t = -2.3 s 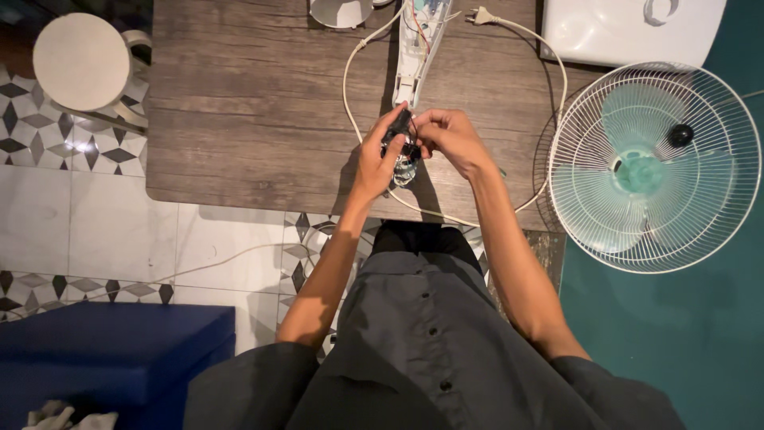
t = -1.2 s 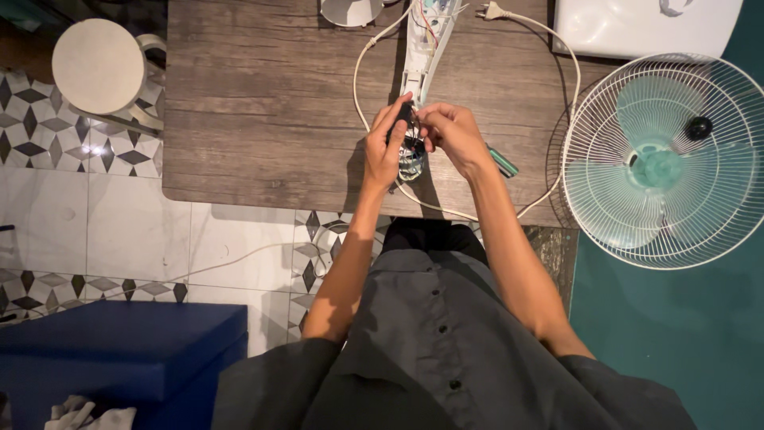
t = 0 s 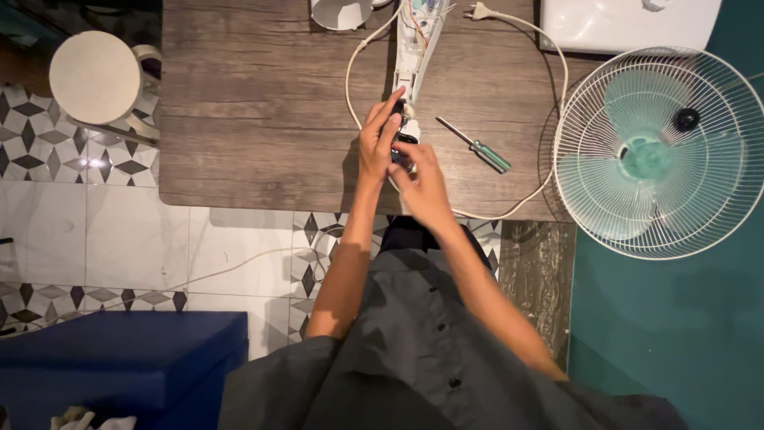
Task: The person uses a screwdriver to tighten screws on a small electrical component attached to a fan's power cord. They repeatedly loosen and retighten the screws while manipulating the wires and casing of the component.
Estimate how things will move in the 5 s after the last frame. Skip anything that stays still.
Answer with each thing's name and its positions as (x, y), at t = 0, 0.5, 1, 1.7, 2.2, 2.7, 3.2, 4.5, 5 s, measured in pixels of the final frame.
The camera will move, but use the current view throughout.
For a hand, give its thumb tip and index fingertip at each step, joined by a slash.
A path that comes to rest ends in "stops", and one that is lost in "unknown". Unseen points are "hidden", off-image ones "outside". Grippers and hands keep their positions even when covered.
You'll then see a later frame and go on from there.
green-handled screwdriver: (475, 146) (475, 146) (475, 146) (475, 146) (475, 146) (475, 146) (475, 146) (474, 143) (519, 107)
left hand: (397, 116)/(400, 91) (405, 115)/(424, 112) (400, 109)/(420, 100) (405, 118)/(419, 99) (415, 123)/(431, 102) (407, 121)/(426, 96) (413, 113)/(415, 98) (403, 112)/(409, 98) (403, 113)/(409, 98)
right hand: (394, 168)/(397, 147) (389, 171)/(401, 141) (384, 169)/(397, 140) (385, 169)/(398, 144) (405, 165)/(413, 148) (411, 156)/(415, 144) (414, 151)/(422, 132) (485, 170)/(491, 152) (574, 90)/(561, 95)

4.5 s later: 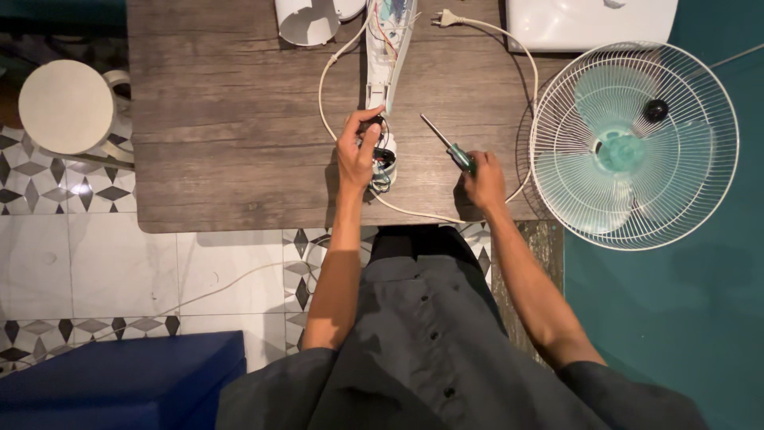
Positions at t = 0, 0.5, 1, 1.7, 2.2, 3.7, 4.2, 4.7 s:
green-handled screwdriver: (451, 148) (488, 112) (439, 115) (434, 115) (423, 111) (399, 102) stops
right hand: (466, 172)/(469, 154) (539, 92)/(528, 97) (478, 91)/(480, 85) (474, 90)/(475, 84) (451, 81)/(464, 57) (423, 79)/(425, 51) (422, 75)/(419, 35) (420, 74)/(409, 30)

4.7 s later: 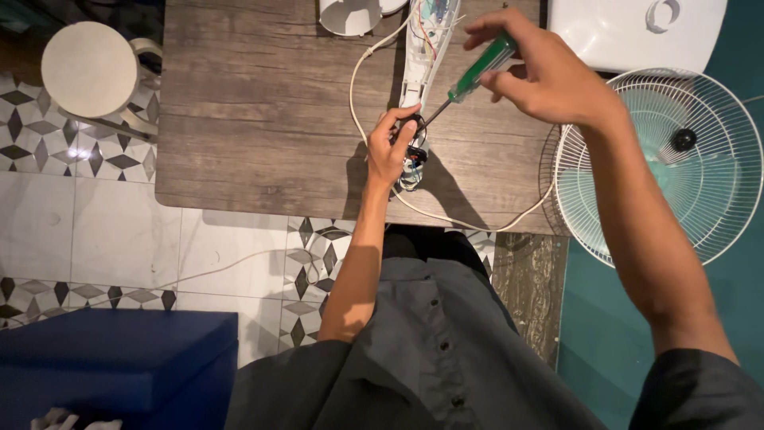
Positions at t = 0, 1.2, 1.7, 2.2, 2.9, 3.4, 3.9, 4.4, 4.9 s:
right hand: (481, 74)/(478, 30) (472, 76)/(478, 47) (471, 77)/(493, 47) (476, 70)/(507, 50) (469, 87)/(468, 54) (474, 85)/(469, 49) (475, 81)/(465, 39) (476, 94)/(470, 55) (468, 105)/(479, 66)

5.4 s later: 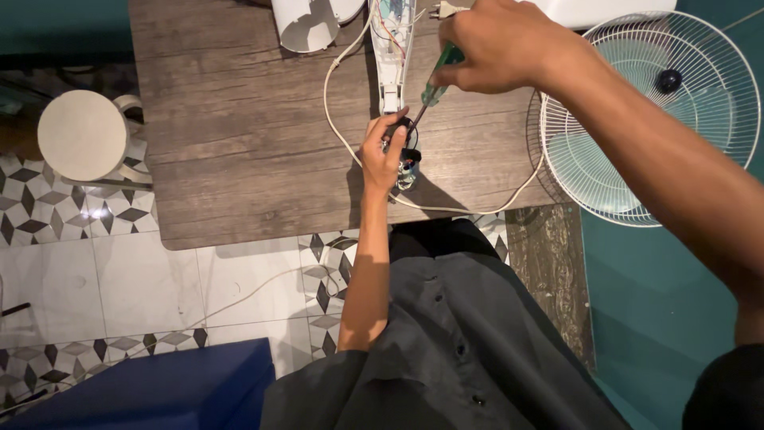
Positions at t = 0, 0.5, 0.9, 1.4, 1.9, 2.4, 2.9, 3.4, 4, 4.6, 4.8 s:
fan motor assembly with white neck: (396, 121) (390, 114) (386, 116) (390, 120) (392, 120) (395, 120) (400, 121) (410, 128) (411, 136) (417, 141) (414, 143)
green-handled screwdriver: (430, 94) (410, 91) (419, 89) (413, 92) (422, 91) (422, 91) (448, 92) (503, 107) (523, 111) (492, 120) (492, 120)
left hand: (403, 129)/(402, 112) (389, 124)/(392, 109) (375, 124)/(381, 108) (399, 128)/(398, 111) (396, 127)/(395, 114) (401, 127)/(400, 113) (432, 142)/(418, 114) (462, 165)/(452, 111) (463, 171)/(469, 125) (449, 190)/(435, 147) (448, 193)/(433, 149)
right hand: (444, 80)/(460, 56) (429, 89)/(426, 57) (438, 80)/(436, 39) (422, 74)/(444, 52) (438, 82)/(445, 57) (434, 73)/(454, 54) (470, 84)/(472, 61) (526, 65)/(534, 66) (534, 123)/(545, 120) (500, 139)/(505, 138) (473, 156)/(471, 163)

